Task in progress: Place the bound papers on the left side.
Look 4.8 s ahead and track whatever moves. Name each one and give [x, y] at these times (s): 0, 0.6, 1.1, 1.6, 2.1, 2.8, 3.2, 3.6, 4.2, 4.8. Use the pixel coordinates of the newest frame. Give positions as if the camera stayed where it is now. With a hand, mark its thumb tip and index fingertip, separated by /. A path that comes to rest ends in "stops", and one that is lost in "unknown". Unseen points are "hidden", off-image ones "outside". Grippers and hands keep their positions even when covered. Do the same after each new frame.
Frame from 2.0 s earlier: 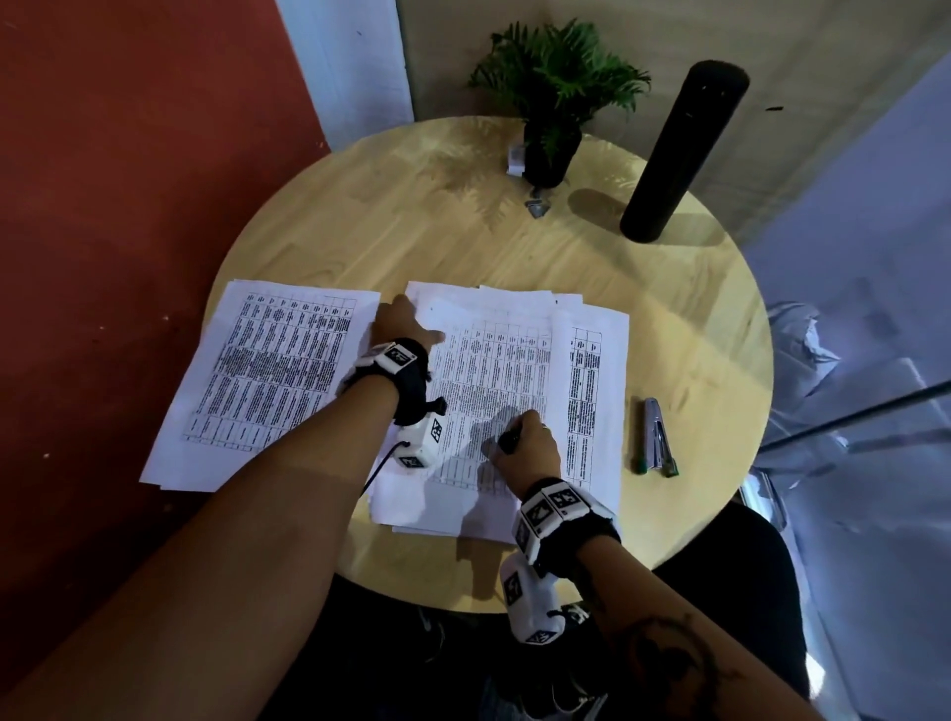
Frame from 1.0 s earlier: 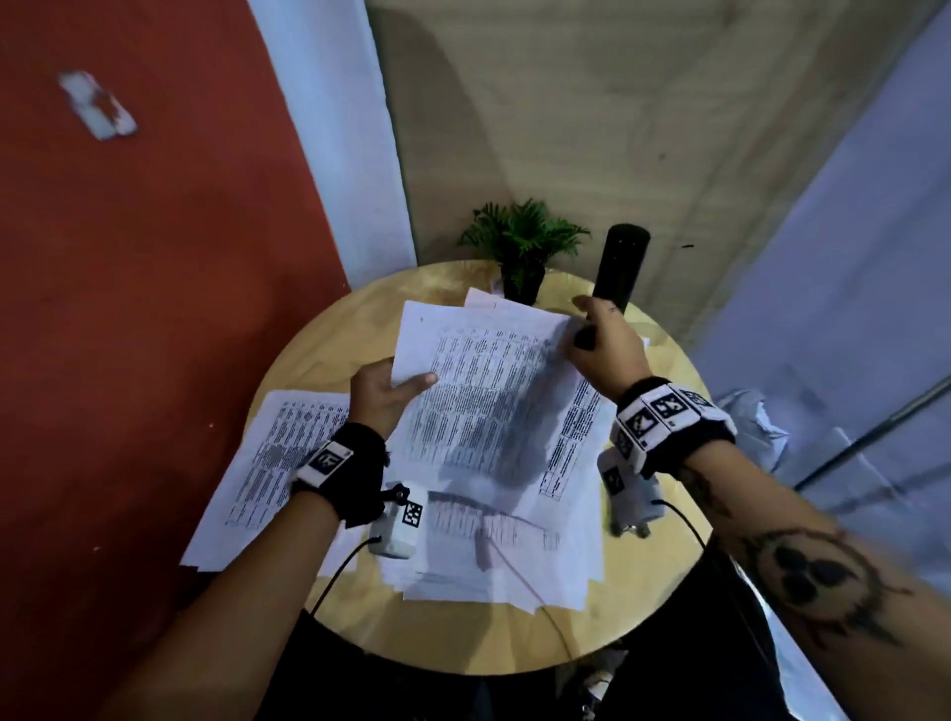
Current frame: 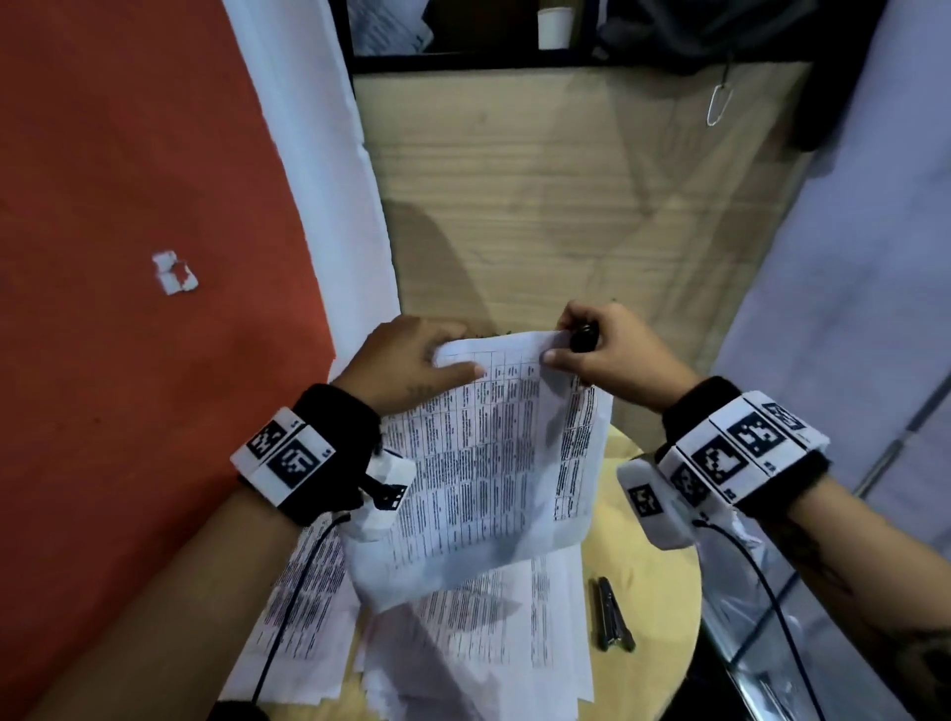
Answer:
black and red staple remover: [584, 336] [654, 305] [556, 354] [532, 360] [531, 359] [531, 354] [542, 348] [545, 381] [516, 393] [510, 381]
set of printed sheets: [483, 461] [484, 459] [475, 460] [475, 471] [469, 485] [479, 471] [472, 468] [436, 471] [422, 474] [431, 473]
left hand: [487, 367]/[478, 353] [523, 370]/[495, 361] [523, 344]/[507, 360] [527, 339]/[492, 363] [528, 352]/[519, 363] [510, 354]/[510, 359] [505, 348]/[506, 357] [471, 349]/[463, 360] [446, 398]/[439, 380] [454, 413]/[445, 388]
right hand: [541, 355]/[563, 345] [595, 269]/[633, 276] [526, 387]/[548, 329] [531, 372]/[525, 336] [522, 384]/[527, 350] [502, 373]/[516, 348] [498, 361]/[517, 337] [507, 382]/[525, 382] [481, 405]/[504, 390] [473, 398]/[496, 369]

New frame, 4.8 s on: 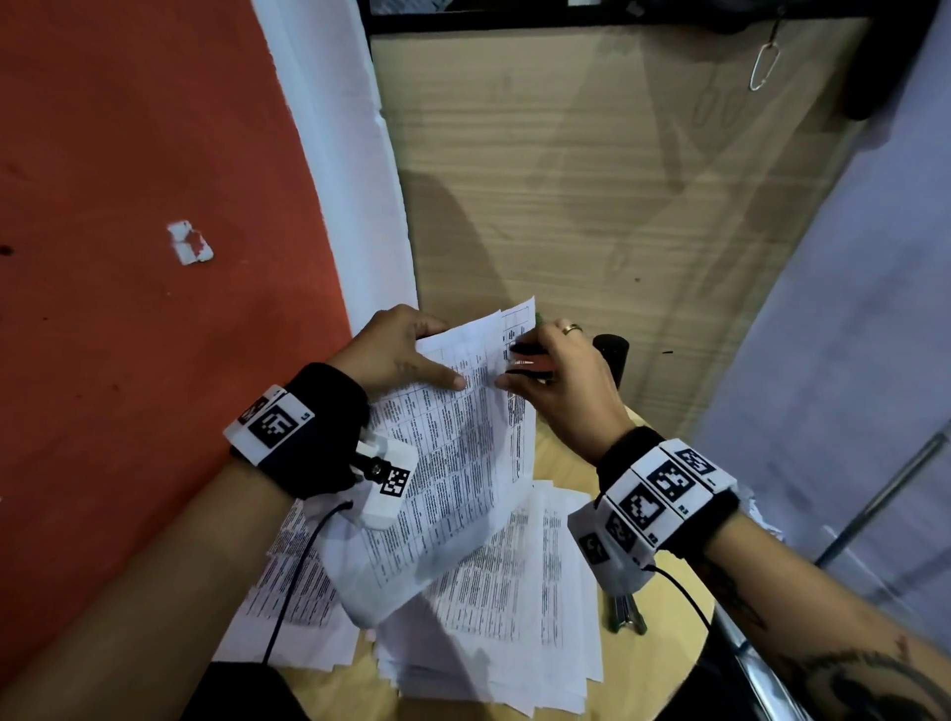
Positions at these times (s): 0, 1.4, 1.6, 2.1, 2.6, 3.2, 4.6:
black and red staple remover: [530, 361] [504, 365] [506, 364] [532, 351] [551, 339] [545, 408] [504, 566]
set of printed sheets: [446, 453] [468, 460] [471, 460] [487, 460] [487, 437] [426, 438] [300, 529]
left hand: [471, 393]/[462, 367] [484, 376]/[497, 347] [482, 374]/[495, 350] [491, 354]/[502, 332] [490, 341]/[477, 332] [465, 356]/[424, 357] [255, 514]/[251, 503]
right hand: [491, 377]/[515, 348] [485, 392]/[496, 356] [482, 390]/[498, 357] [487, 364]/[503, 331] [503, 346]/[528, 328] [520, 436]/[517, 403] [488, 550]/[490, 573]

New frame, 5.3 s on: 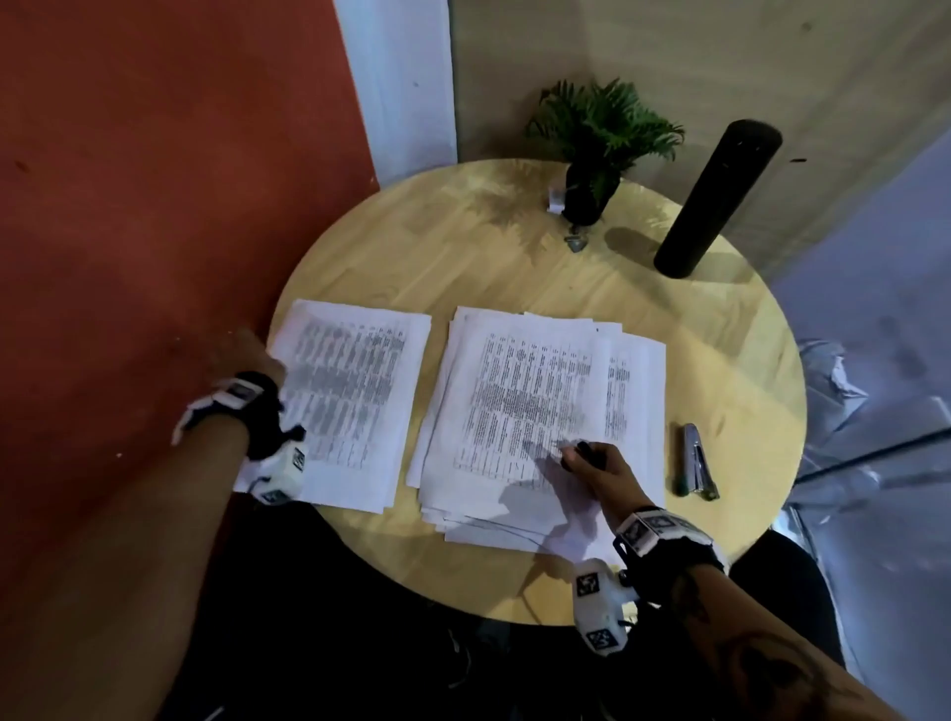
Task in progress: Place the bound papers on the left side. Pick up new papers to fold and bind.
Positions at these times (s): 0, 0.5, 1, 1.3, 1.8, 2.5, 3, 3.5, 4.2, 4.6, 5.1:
black and red staple remover: [585, 455] [591, 455] [583, 454] [587, 454] [695, 323] [783, 197] outside outside outside outside outside
set of printed sheets: [532, 413] [532, 413] [535, 411] [532, 411] [566, 349] [588, 283] [672, 269] [696, 303] [688, 343] [666, 351] [708, 310]
left hand: [275, 360]/[250, 340] [423, 368]/[414, 357] [499, 392]/[452, 372] [490, 398]/[461, 389] [491, 356]/[480, 341] [636, 187]/outside [904, 7]/[738, 45] outside/[764, 16] unknown
right hand: [555, 446]/[568, 467] [569, 448]/[573, 465] [561, 453]/[572, 453] [565, 448]/[571, 458] [657, 344]/[673, 311] [724, 279]/[700, 185] outside/[923, 108] [930, 80]/outside [902, 63]/outside [895, 53]/outside outside

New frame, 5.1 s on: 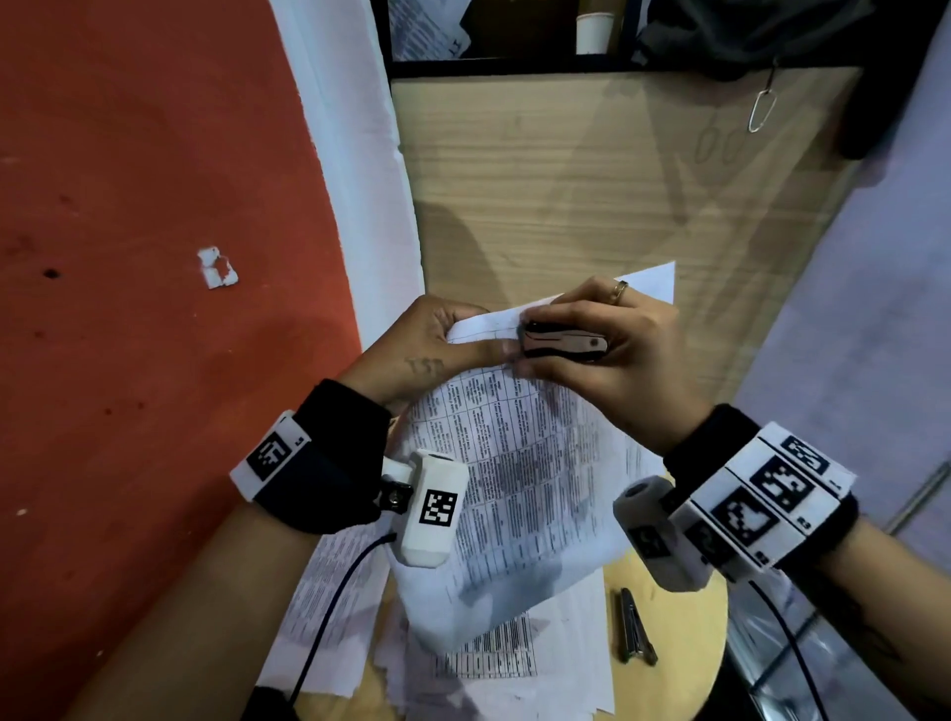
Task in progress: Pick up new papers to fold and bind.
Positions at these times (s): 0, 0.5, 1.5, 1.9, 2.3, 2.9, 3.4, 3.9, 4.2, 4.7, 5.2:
black and red staple remover: [562, 342] [563, 411] [562, 368] [540, 359] [539, 365] [532, 367] [563, 347] [555, 348] [552, 359] [557, 464] [531, 448]
set of printed sheets: [513, 461] [480, 466] [475, 451] [502, 483] [500, 498] [476, 505] [510, 482] [505, 452] [499, 467] [452, 491] [440, 470]
left hand: [515, 353]/[518, 359] [506, 358]/[490, 361] [519, 359]/[494, 369] [535, 354]/[497, 366] [542, 362]/[520, 368] [511, 372]/[510, 376] [522, 357]/[525, 361] [521, 334]/[516, 348] [519, 343]/[507, 352] [469, 371]/[458, 375] [470, 381]/[444, 387]
right hand: [516, 364]/[525, 318] [521, 430]/[537, 395] [530, 415]/[520, 360] [520, 387]/[522, 324] [518, 393]/[524, 351] [518, 385]/[527, 361] [514, 371]/[533, 335] [509, 361]/[527, 334] [512, 367]/[532, 344] [523, 476]/[545, 468] [515, 482]/[506, 442]

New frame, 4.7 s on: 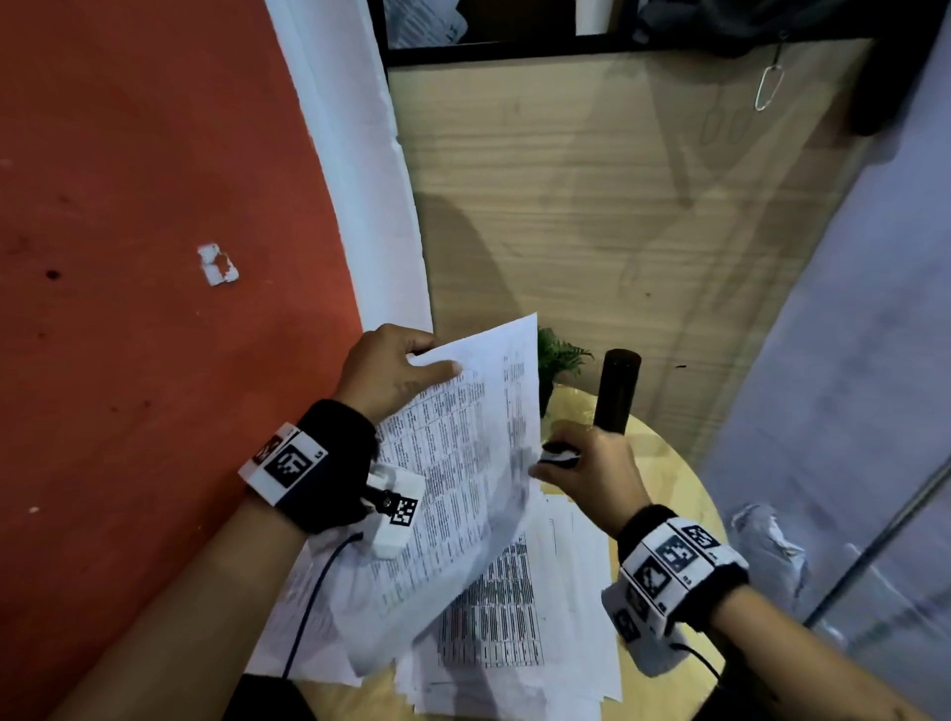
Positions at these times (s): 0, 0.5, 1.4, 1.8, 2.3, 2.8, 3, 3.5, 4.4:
black and red staple remover: [559, 455] [532, 439] [566, 411] [573, 410] [564, 400] [531, 470] [525, 573] [541, 632] [542, 621]
set of printed sheets: [450, 483] [441, 462] [448, 443] [413, 447] [435, 454] [378, 514] [325, 569] [323, 568] [327, 590]
set of sheets with bold printed table: [495, 612] [495, 612] [495, 612] [495, 612] [495, 612] [495, 612] [495, 612] [495, 612] [502, 478]
left hand: [468, 362]/[457, 367] [468, 372]/[443, 380] [396, 452]/[406, 418] [350, 410]/[356, 395] [385, 395]/[386, 383] [318, 456]/[315, 447] [278, 519]/[268, 517] [271, 519]/[265, 515] [470, 548]/[422, 516]
right hand: [526, 467]/[548, 459] [517, 473]/[506, 434] [565, 454]/[534, 409] [614, 441]/[563, 402] [575, 449]/[535, 401] [524, 466]/[520, 467] [513, 562]/[517, 568] [530, 601]/[527, 624] [535, 588]/[531, 621]

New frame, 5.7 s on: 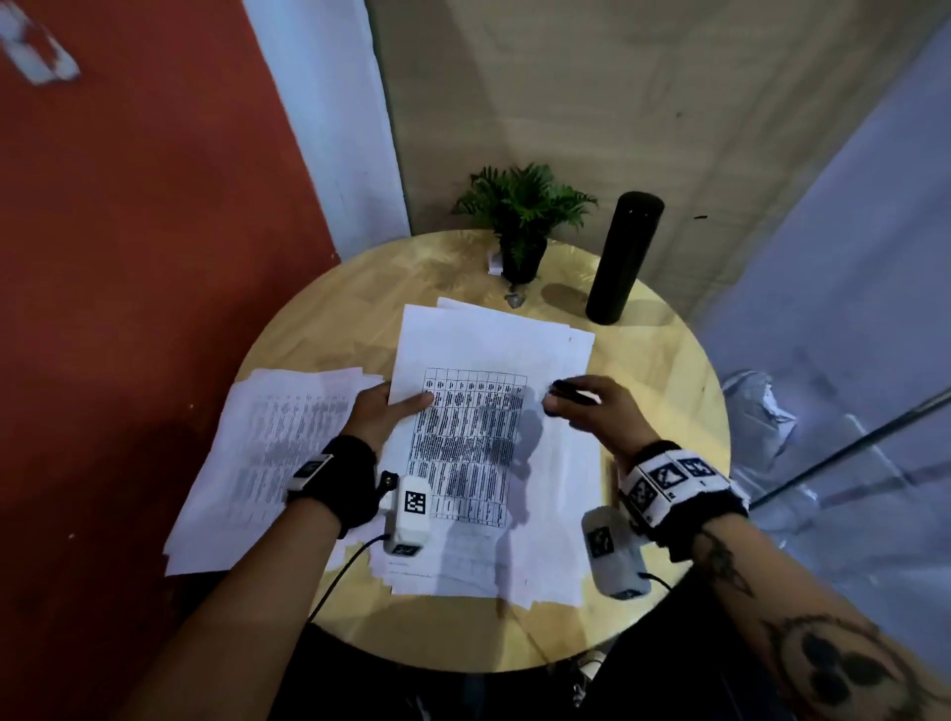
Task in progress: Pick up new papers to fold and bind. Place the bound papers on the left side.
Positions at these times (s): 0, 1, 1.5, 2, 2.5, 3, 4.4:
black and red staple remover: [569, 394] [611, 264] [825, 97] [618, 180] [538, 225] [543, 232] [594, 205]
set of sheets with bold printed table: [483, 431] [468, 384] hidden hidden hidden hidden hidden
left hand: [428, 400]/[422, 384] [482, 296]/[446, 153] [503, 218]/[480, 215] [486, 207]/[471, 213] [503, 207]/[523, 207] [533, 209]/[534, 216] [485, 229]/[462, 235]
right hand: [545, 406]/[549, 393] [583, 336]/[555, 271] [719, 129]/[778, 14] [568, 214]/[568, 121] [542, 277]/[505, 189] [563, 264]/[532, 201] [529, 226]/[549, 185]

